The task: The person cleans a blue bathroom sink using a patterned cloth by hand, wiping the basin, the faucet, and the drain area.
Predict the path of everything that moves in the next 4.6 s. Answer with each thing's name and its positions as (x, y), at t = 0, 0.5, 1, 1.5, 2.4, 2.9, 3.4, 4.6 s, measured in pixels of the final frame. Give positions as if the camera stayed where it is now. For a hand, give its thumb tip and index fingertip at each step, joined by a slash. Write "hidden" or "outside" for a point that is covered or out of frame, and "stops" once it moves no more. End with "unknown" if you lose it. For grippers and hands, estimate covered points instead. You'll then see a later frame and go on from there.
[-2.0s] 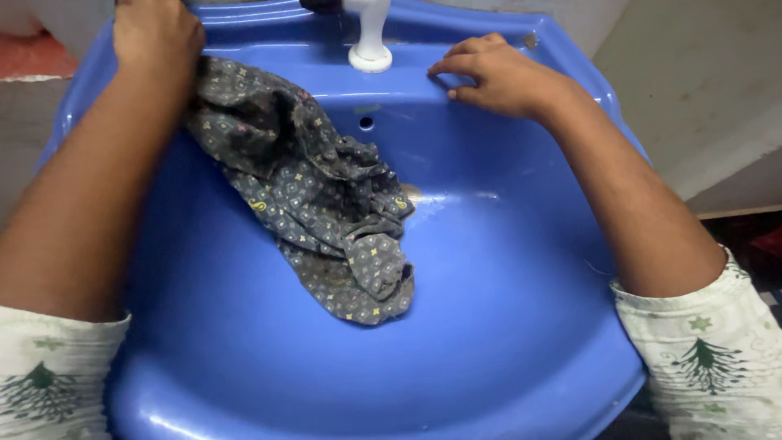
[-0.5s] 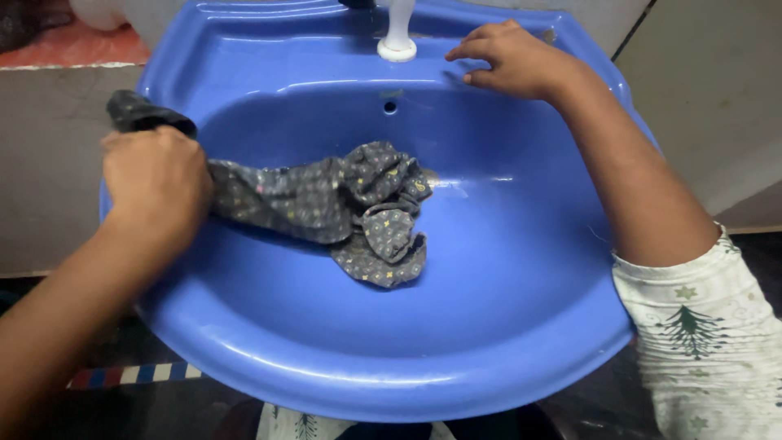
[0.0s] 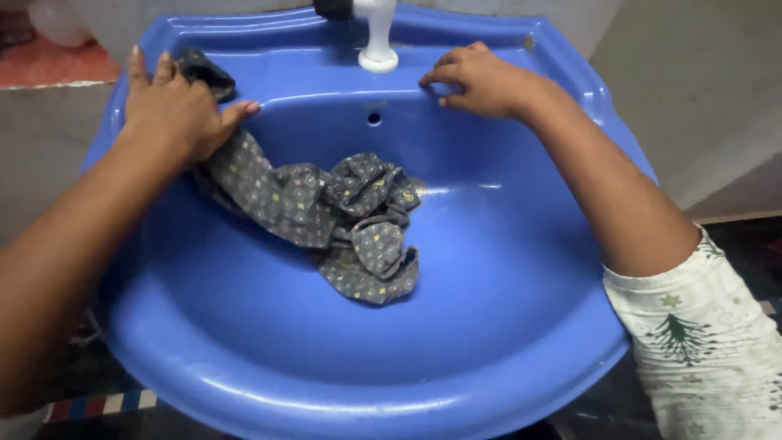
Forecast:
dark patterned cloth: (324, 214) (332, 211) (347, 214) (328, 210) (338, 203) (361, 196) (417, 181) (412, 176)
left hand: (253, 110)/(198, 85) (291, 73)/(224, 54) (397, 168)/(387, 105) (285, 72)/(254, 60) (352, 89)/(355, 62) (370, 94)/(369, 77) (369, 130)/(364, 130) (374, 173)/(373, 175)
right hand: (446, 106)/(425, 85) (449, 90)/(427, 67) (449, 93)/(427, 72) (455, 88)/(432, 72) (366, 111)/(360, 74) (400, 97)/(385, 71) (510, 85)/(508, 78) (400, 17)/outside

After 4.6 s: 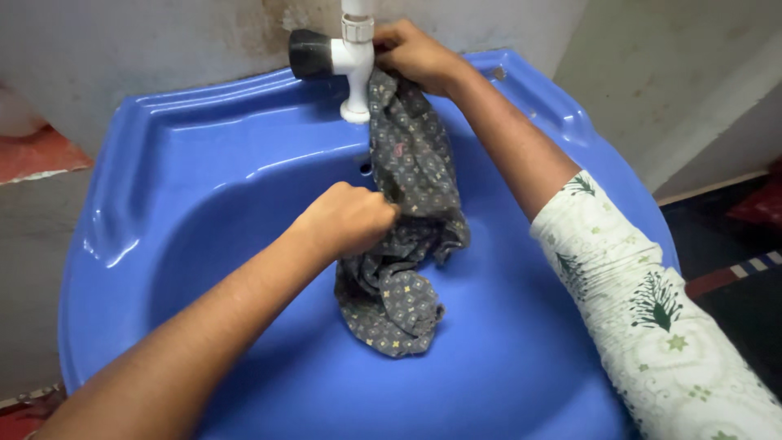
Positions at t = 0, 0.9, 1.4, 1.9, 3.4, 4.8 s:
dark patterned cloth: (409, 218) (419, 214) (411, 219) (398, 231) (434, 213) (429, 224)
left hand: (374, 224)/(373, 224) (363, 204)/(355, 207) (355, 170)/(364, 153) (352, 177)/(370, 151) (351, 202)/(357, 171) (367, 189)/(369, 187)
right hand: (378, 69)/(353, 55) (479, 93)/(484, 88) (448, 94)/(457, 72) (416, 124)/(372, 98) (503, 81)/(506, 76) (492, 106)/(484, 94)

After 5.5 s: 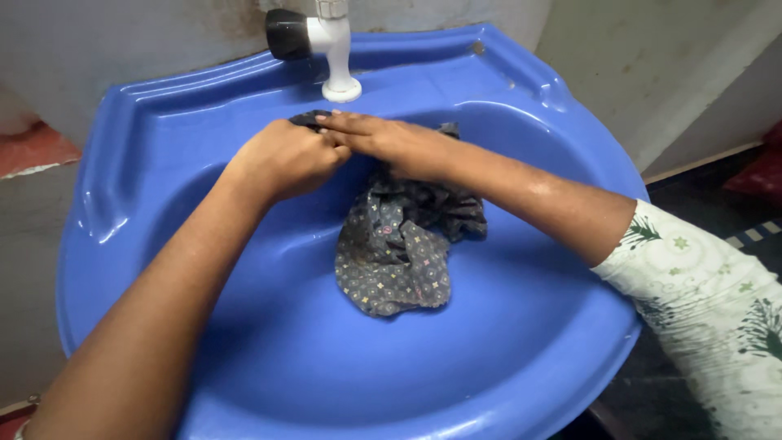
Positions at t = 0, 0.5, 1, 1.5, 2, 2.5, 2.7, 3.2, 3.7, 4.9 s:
dark patterned cloth: (403, 232) (406, 213) (404, 212) (405, 212) (406, 213) (405, 215) (405, 213) (404, 214) (405, 217) (404, 241)
left hand: (331, 154)/(329, 156) (302, 175)/(303, 165) (307, 175)/(307, 171) (355, 200)/(348, 202) (346, 195)/(342, 198) (338, 192)/(333, 197) (340, 196)/(335, 199) (345, 197)/(340, 201) (343, 196)/(341, 201) (315, 140)/(315, 142)
right hand: (392, 170)/(329, 132) (422, 120)/(372, 98) (424, 120)/(371, 100) (425, 123)/(372, 103) (421, 125)/(370, 103) (425, 126)/(370, 104) (420, 127)/(372, 106) (419, 128)/(373, 107) (417, 128)/(373, 109) (372, 170)/(332, 125)

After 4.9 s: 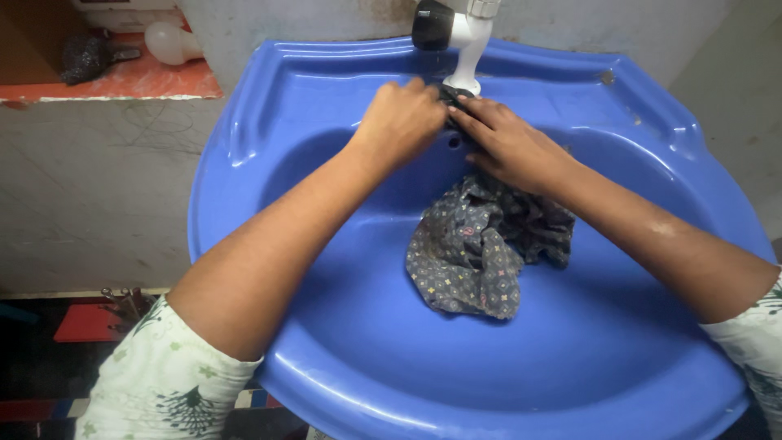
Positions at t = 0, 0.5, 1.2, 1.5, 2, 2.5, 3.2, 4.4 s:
dark patterned cloth: (486, 235) (494, 219) (490, 221) (474, 241) (437, 212) (465, 237) (433, 214) (428, 235)
left hand: (426, 119)/(425, 121) (386, 112)/(353, 66) (319, 82)/(310, 75) (272, 55)/(280, 54) (278, 70)/(288, 69) (284, 76)/(296, 77) (269, 88)/(291, 77) (247, 72)/(272, 67)
right hand: (473, 160)/(451, 108) (499, 140)/(524, 113) (500, 122)/(512, 86) (491, 148)/(450, 105) (321, 176)/(278, 144) (450, 152)/(441, 101) (253, 202)/(252, 136) (334, 290)/(333, 276)

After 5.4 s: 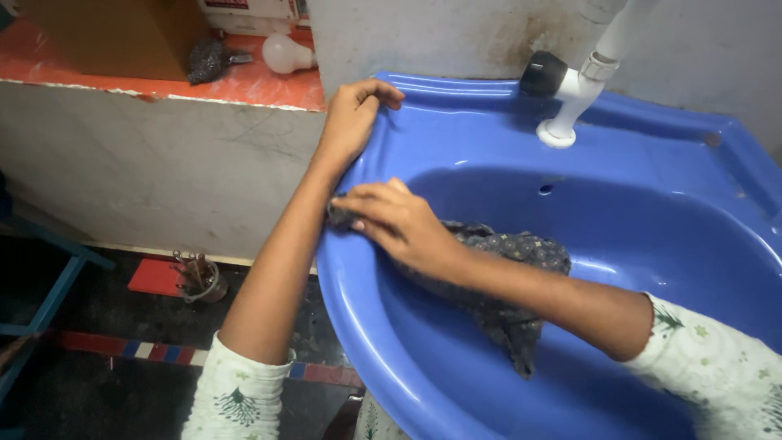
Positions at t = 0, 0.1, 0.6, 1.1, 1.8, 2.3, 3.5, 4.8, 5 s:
dark patterned cloth: (495, 263) (499, 265) (498, 291) (487, 293) (492, 288) (494, 299) (479, 287) (495, 292) (494, 286)
right hand: (360, 228)/(338, 202) (370, 251)/(340, 231) (386, 217)/(334, 199) (430, 404)/(413, 426) (432, 347)/(376, 338) (498, 393)/(431, 410) (349, 348)/(312, 355) (446, 365)/(399, 336) (428, 339)/(395, 316)

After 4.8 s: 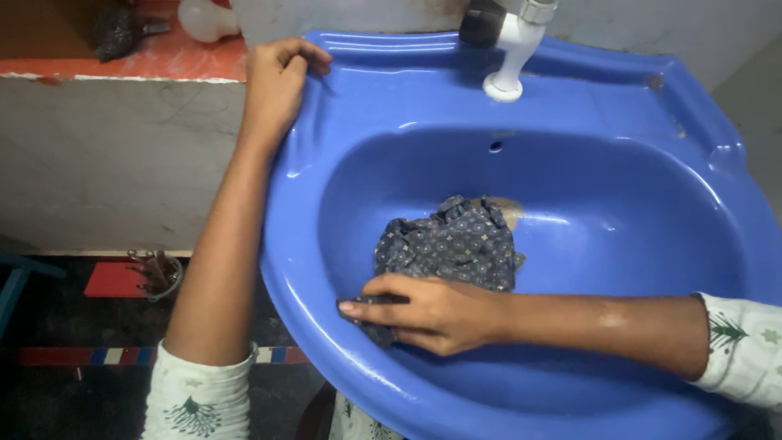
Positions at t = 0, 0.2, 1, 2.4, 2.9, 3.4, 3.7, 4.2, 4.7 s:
dark patterned cloth: (446, 254) (446, 248) (439, 256) (447, 269) (454, 269) (485, 280) stops
left hand: (299, 61)/(324, 57) (299, 58)/(325, 54) (541, 243)/(574, 238) (538, 142)/(541, 144) (467, 110)/(433, 104) (449, 114)/(432, 110) stops
right hand: (403, 334)/(348, 311) (384, 309)/(343, 291) (400, 209)/(367, 180) (377, 225)/(368, 188) (385, 305)/(361, 288) (480, 360)/(452, 364) (478, 360)/(447, 363) stops

